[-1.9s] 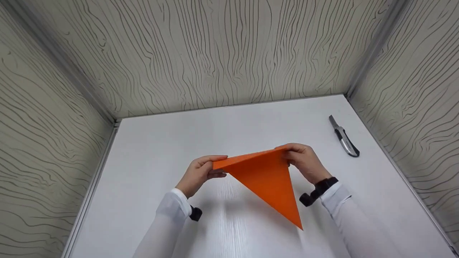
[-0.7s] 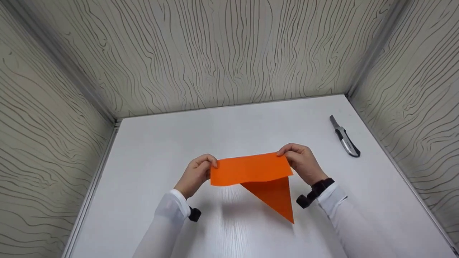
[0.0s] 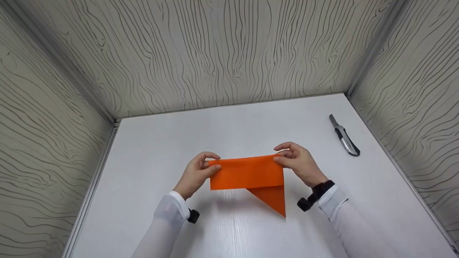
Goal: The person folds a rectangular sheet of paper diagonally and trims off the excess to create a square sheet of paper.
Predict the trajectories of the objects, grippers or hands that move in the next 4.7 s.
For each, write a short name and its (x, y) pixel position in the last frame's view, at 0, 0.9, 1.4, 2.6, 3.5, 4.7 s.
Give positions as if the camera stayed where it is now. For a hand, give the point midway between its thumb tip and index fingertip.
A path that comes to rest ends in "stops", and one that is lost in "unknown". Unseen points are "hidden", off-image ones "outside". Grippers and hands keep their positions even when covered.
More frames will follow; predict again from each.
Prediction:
left hand: (226, 168) (252, 167) (260, 167) (257, 168) (255, 166) (250, 165)
right hand: (280, 160) (268, 165) (264, 167) (261, 163) (260, 167) (258, 168)

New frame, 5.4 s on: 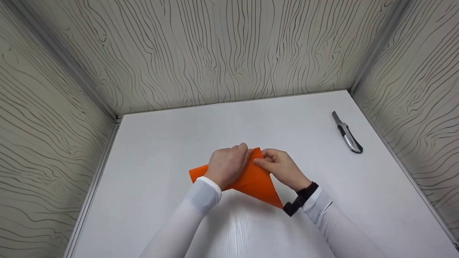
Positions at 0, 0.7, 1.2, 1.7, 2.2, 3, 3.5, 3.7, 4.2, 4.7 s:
left hand: (252, 161) (254, 164) (253, 163) (253, 164) (252, 164) (249, 164) (246, 164) stops
right hand: (260, 166) (264, 158) (263, 158) (264, 159) (266, 158) (267, 156) (269, 155) (270, 155) (273, 153) (276, 153)

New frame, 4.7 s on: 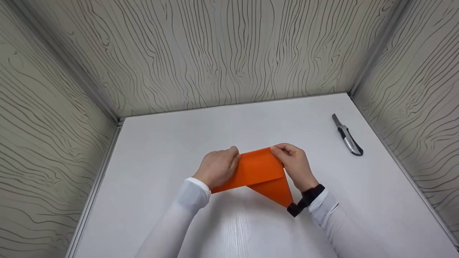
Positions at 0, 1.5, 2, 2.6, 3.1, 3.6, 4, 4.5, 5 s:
orange sheet of paper: (257, 172) (261, 169) (262, 168) (264, 165) (264, 165) (265, 164) stops
left hand: (243, 165) (241, 166) (240, 165) (236, 163) (236, 162) (235, 160) (233, 160) stops
right hand: (276, 155) (282, 153) (282, 153) (287, 150) (288, 150) (290, 149) (291, 149) stops

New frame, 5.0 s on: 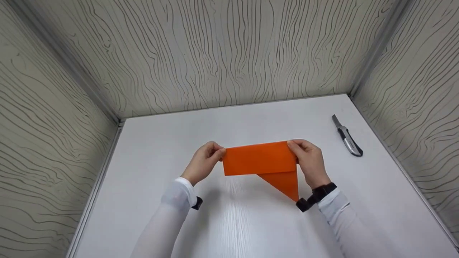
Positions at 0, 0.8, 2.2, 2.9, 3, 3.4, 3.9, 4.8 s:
orange sheet of paper: (268, 163) (263, 168) (255, 176) (250, 174) (246, 171) (240, 168) (251, 178) (253, 179)
left hand: (230, 158) (238, 164) (257, 170) (248, 167) (244, 166) (238, 163) (248, 171) (258, 169)
right hand: (293, 149) (284, 152) (262, 166) (269, 162) (274, 159) (276, 161) (265, 166) (260, 168)

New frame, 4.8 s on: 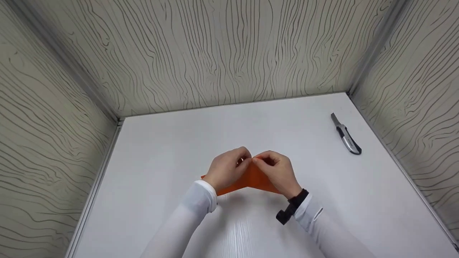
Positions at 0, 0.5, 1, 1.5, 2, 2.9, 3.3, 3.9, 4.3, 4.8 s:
orange sheet of paper: (252, 177) (252, 176) (255, 170) (256, 169) (258, 167) (266, 164) (269, 165) (267, 162) (266, 163) (256, 168)
left hand: (257, 167) (256, 167) (248, 166) (245, 165) (239, 165) (233, 163) (232, 165) (230, 161) (228, 158) (221, 156)
right hand: (259, 166) (260, 164) (269, 157) (272, 155) (277, 152) (290, 148) (291, 148) (292, 147) (293, 147) (284, 155)

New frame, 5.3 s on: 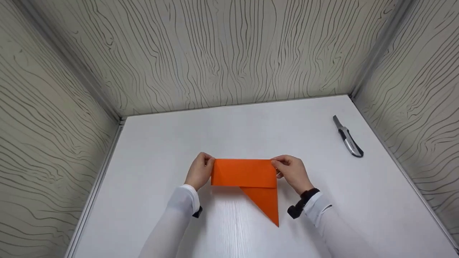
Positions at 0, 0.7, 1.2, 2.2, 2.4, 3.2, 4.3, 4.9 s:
silver and black utility knife: (348, 138) (348, 138) (348, 138) (348, 138) (348, 138) (348, 138) (330, 141) (326, 143)
left hand: (219, 165) (220, 178) (243, 182) (256, 196) stops
right hand: (277, 167) (273, 174) (272, 174) (272, 178) (275, 179) (326, 157) (335, 160) (335, 148)

